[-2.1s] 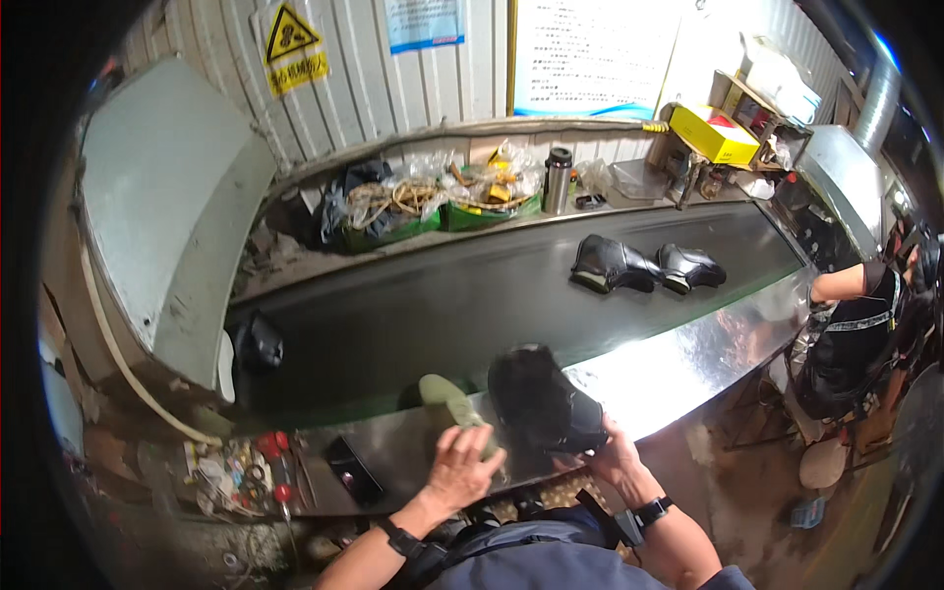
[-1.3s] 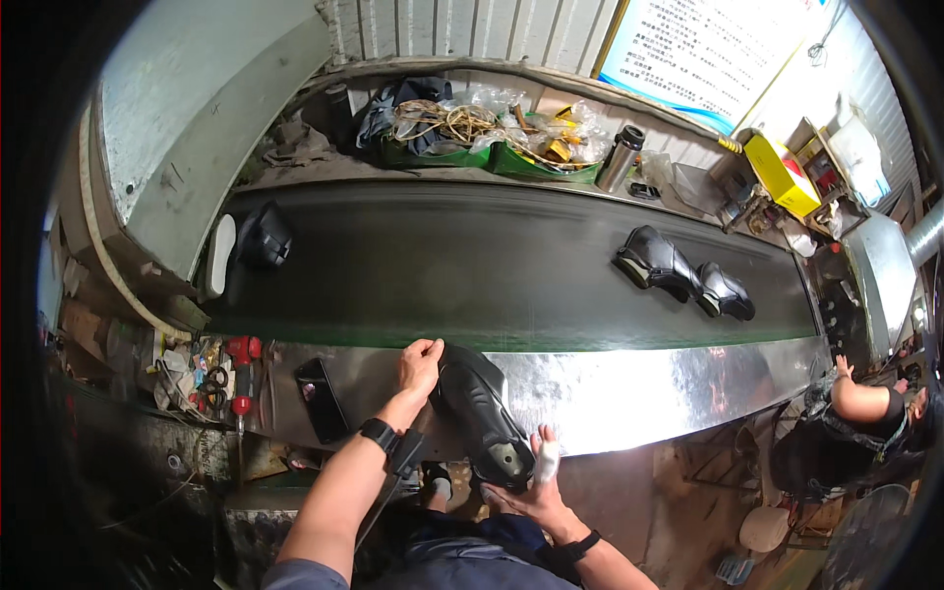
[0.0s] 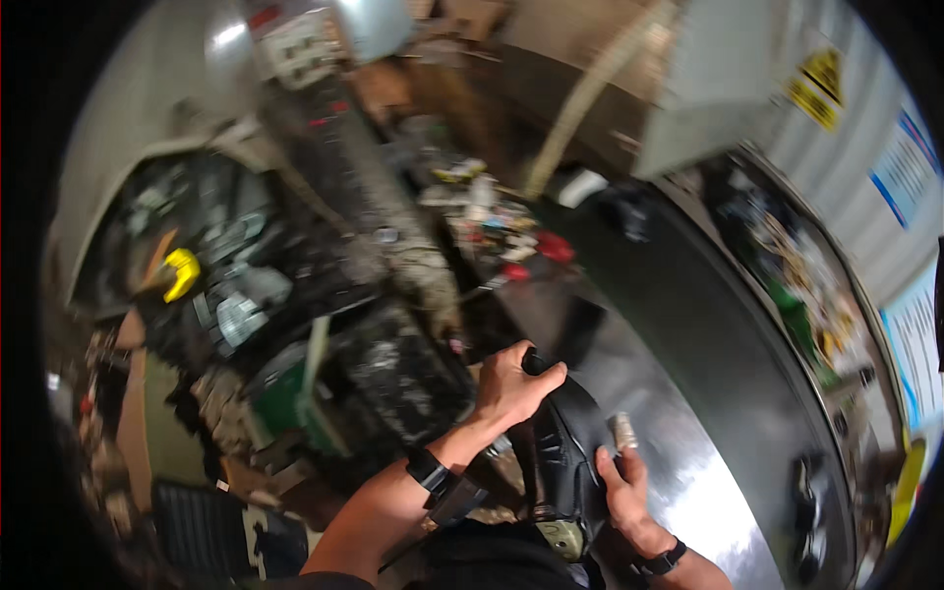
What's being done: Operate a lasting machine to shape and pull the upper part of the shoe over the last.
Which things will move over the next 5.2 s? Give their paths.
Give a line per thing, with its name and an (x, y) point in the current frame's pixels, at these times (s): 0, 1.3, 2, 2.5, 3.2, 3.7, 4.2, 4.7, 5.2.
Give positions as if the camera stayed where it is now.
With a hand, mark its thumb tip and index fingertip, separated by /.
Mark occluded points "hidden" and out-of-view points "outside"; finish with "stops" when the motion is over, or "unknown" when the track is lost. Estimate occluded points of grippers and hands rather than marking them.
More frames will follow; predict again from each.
black leather shoe upper: (563, 450) (263, 343) (272, 348) (287, 321) (234, 332) hidden hidden hidden hidden
green shoe last: (559, 537) (296, 406) (300, 418) (329, 379) (261, 379) hidden hidden hidden hidden
black leather shoe upper: (627, 211) (627, 211) (627, 211) (627, 211) (627, 211) (627, 211) (627, 211) (680, 260) (684, 397)
green shoe last: (581, 187) (581, 187) (581, 187) (581, 187) (581, 187) (581, 187) (581, 187) (581, 187) (617, 218)
left hand: (561, 368)/(537, 366) (247, 372)/(262, 363) (254, 369)/(264, 367) (250, 365)/(257, 362) (283, 396)/(236, 370) (313, 383)/(266, 359) (609, 337)/(607, 296) (675, 275)/(677, 268) (591, 248)/(584, 210)
right hand: (597, 451)/(599, 443) (288, 352)/(286, 352) (286, 338)/(289, 338) (314, 353)/(318, 349) (464, 402)/(475, 377) (572, 448)/(593, 422) (625, 512)/(651, 485) (700, 463)/(708, 465) (683, 453)/(679, 462)

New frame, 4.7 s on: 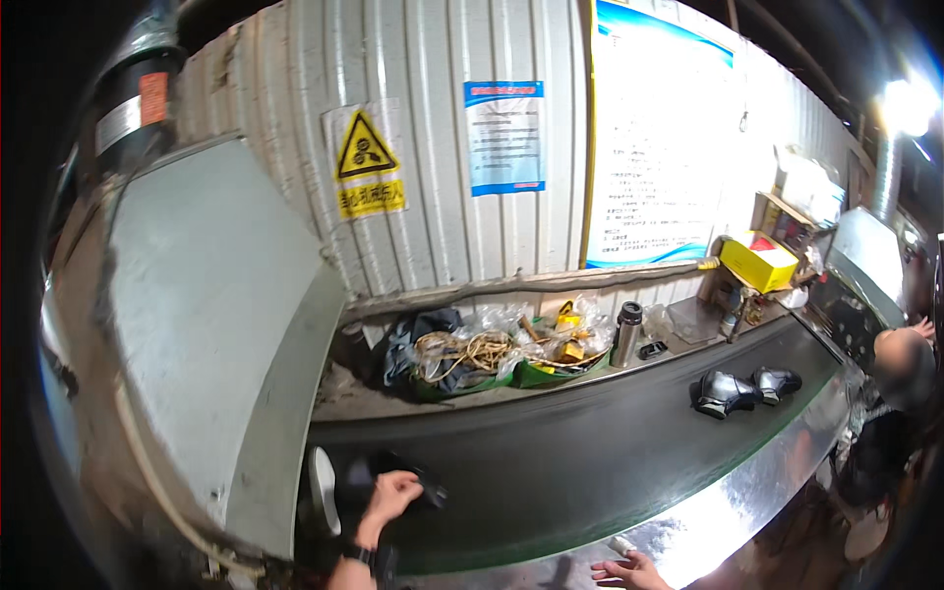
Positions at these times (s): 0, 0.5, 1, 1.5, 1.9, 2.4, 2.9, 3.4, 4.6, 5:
black leather shoe upper: (401, 481) (535, 554) (617, 558) (665, 565) (664, 576) (663, 581) (653, 574) (652, 583) outside outside
green shoe last: (323, 491) (328, 490) (469, 563) outside outside outside outside outside outside outside
left hand: (412, 491)/(408, 480) (345, 527)/(306, 502) outside/(492, 580) outside outside outside outside outside/(461, 585) (539, 583)/(520, 589) outside
right hand: (611, 563)/(617, 542) (591, 563)/(598, 554) (674, 556)/(661, 551) (713, 582)/(701, 572) (721, 581)/(698, 582) (718, 582)/(712, 578) (716, 571)/(708, 569) outside/(700, 576) outside outside

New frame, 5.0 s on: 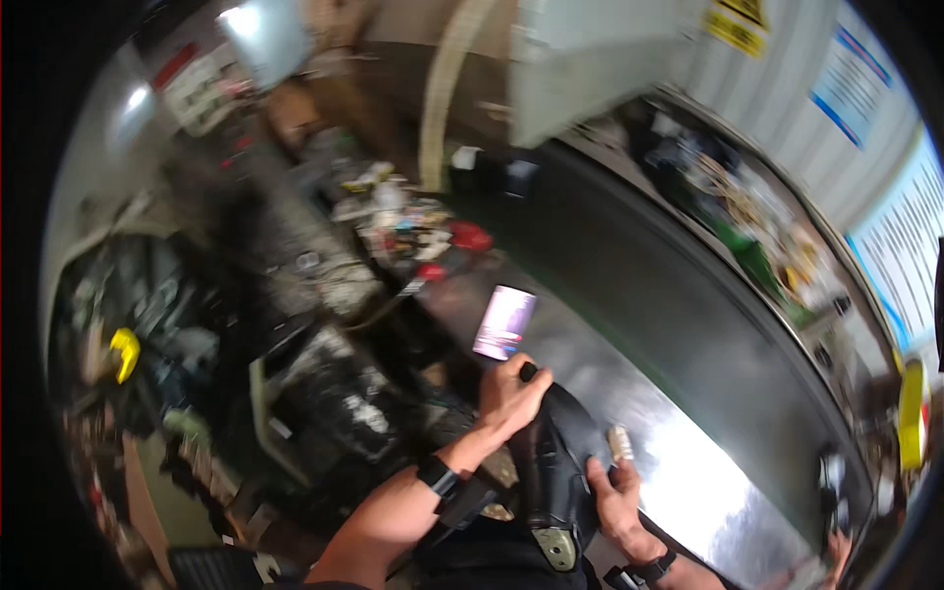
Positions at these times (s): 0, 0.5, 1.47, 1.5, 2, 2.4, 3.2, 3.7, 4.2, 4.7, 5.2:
black leather shoe upper: hidden (108, 417) hidden hidden hidden hidden hidden hidden (266, 509) (177, 546) (573, 467)
green shoe last: hidden (190, 415) hidden hidden hidden hidden hidden hidden hidden (246, 585) (558, 503)
black leather shoe upper: (561, 460) (216, 457) (173, 408) (173, 407) (185, 417) stops
green shoe last: (555, 546) (298, 544) (202, 459) (202, 459) (201, 467) (204, 468) (193, 466) stops
left hand: (546, 372)/(531, 377) (199, 400)/(165, 410) (211, 432)/(219, 421) (211, 432)/(220, 421) (214, 430)/(220, 428) (223, 438)/(234, 436) (285, 523)/(307, 521) (266, 517)/(258, 513) (312, 508)/(293, 491) (161, 541)/(165, 524) (199, 456)/(192, 437)
right hand: (589, 461)/(596, 453) (296, 432)/(303, 421) (227, 400)/(229, 397) (228, 400)/(230, 397) (230, 394)/(236, 393) (234, 394)/(239, 394) (424, 411)/(431, 412) (453, 405)/(463, 404) (385, 393)/(396, 385) (262, 580)/(224, 532) (621, 496)/(625, 475)

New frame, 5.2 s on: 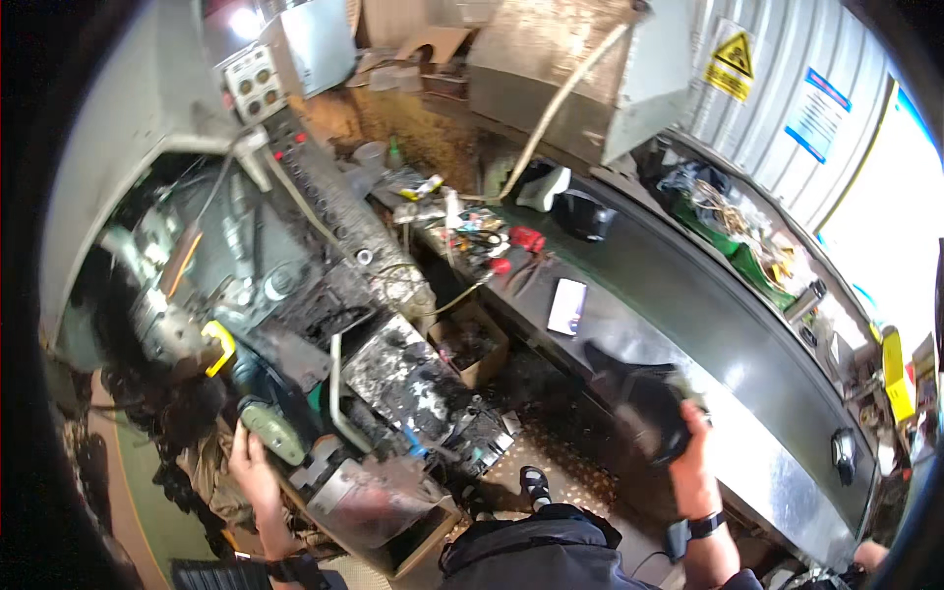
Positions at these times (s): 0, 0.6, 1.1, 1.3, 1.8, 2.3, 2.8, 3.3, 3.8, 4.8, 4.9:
black leather shoe upper: (646, 401) hidden hidden hidden hidden hidden hidden hidden (832, 440) stops
black leather shoe upper: (263, 391) (263, 391) (263, 391) (263, 391) (263, 391) (267, 395) (248, 374) (323, 461) (701, 395) (812, 389) (812, 389)
green shoe last: (273, 432) (273, 432) (273, 432) (273, 432) (273, 432) (268, 428) (263, 423) (420, 535) (662, 475) (801, 386) (801, 386)
black leather shoe upper: (587, 215) (587, 215) (587, 215) (587, 215) (587, 215) (587, 215) (587, 215) (587, 215) (587, 215) (630, 240) (628, 239)
left hand: (253, 436)/(244, 417) (250, 432)/(246, 418) (262, 438)/(261, 429) (264, 441)/(263, 432) (250, 419)/(246, 413) (253, 394)/(272, 391) (237, 428)/(241, 418) (278, 448)/(271, 395) (562, 409)/(560, 399) (620, 254)/(620, 231) (626, 256)/(627, 224)
right hand: (690, 409)/(688, 397) (698, 361)/(699, 356) (374, 420)/(361, 397) (328, 438)/(320, 401) (272, 435)/(292, 356) (291, 457)/(308, 385) (281, 442)/(293, 379) (445, 547)/(437, 459) (734, 399)/(727, 395) (675, 415)/(674, 413) (679, 405)/(674, 405)

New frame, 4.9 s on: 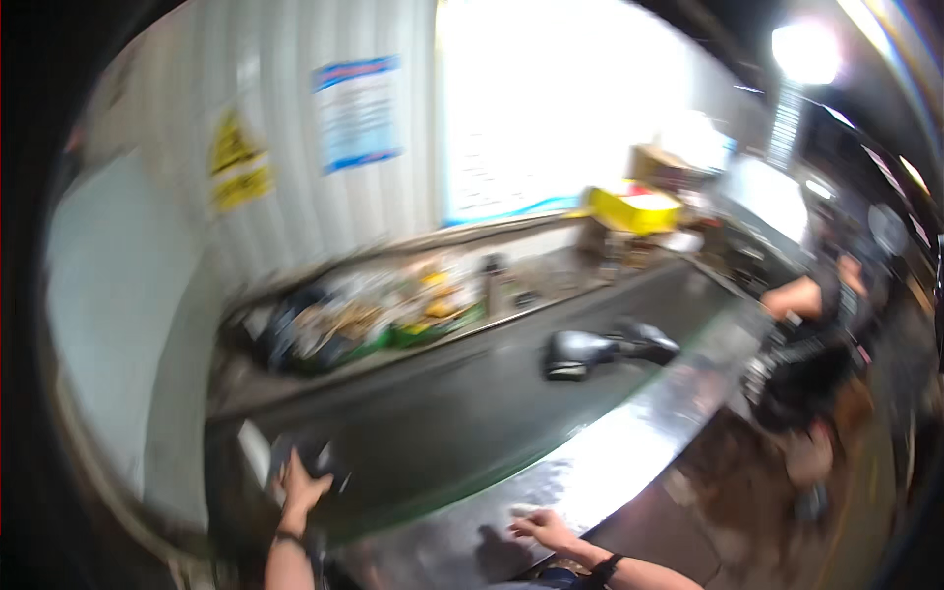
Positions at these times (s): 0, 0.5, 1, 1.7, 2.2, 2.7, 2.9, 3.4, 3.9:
black leather shoe upper: (307, 465) (466, 487) (497, 493) (554, 501) (484, 537) (502, 557) (505, 558) (492, 577) outside
green shoe last: (255, 450) (255, 450) (255, 450) (255, 450) (546, 573) (556, 587) outside outside outside
left hand: (323, 476)/(291, 449) (299, 469)/(278, 455) (332, 523)/(307, 490) (517, 549)/(517, 551) (436, 496)/(432, 504) (468, 512)/(447, 518) (476, 521)/(441, 520) (429, 550)/(422, 553) unknown
right hand: (515, 521)/(511, 519) (485, 507)/(477, 512) (518, 508)/(521, 526) (629, 493)/(605, 490) (529, 589)/(558, 542) outside/(538, 555) outside/(543, 554) (545, 573)/(529, 530) outside

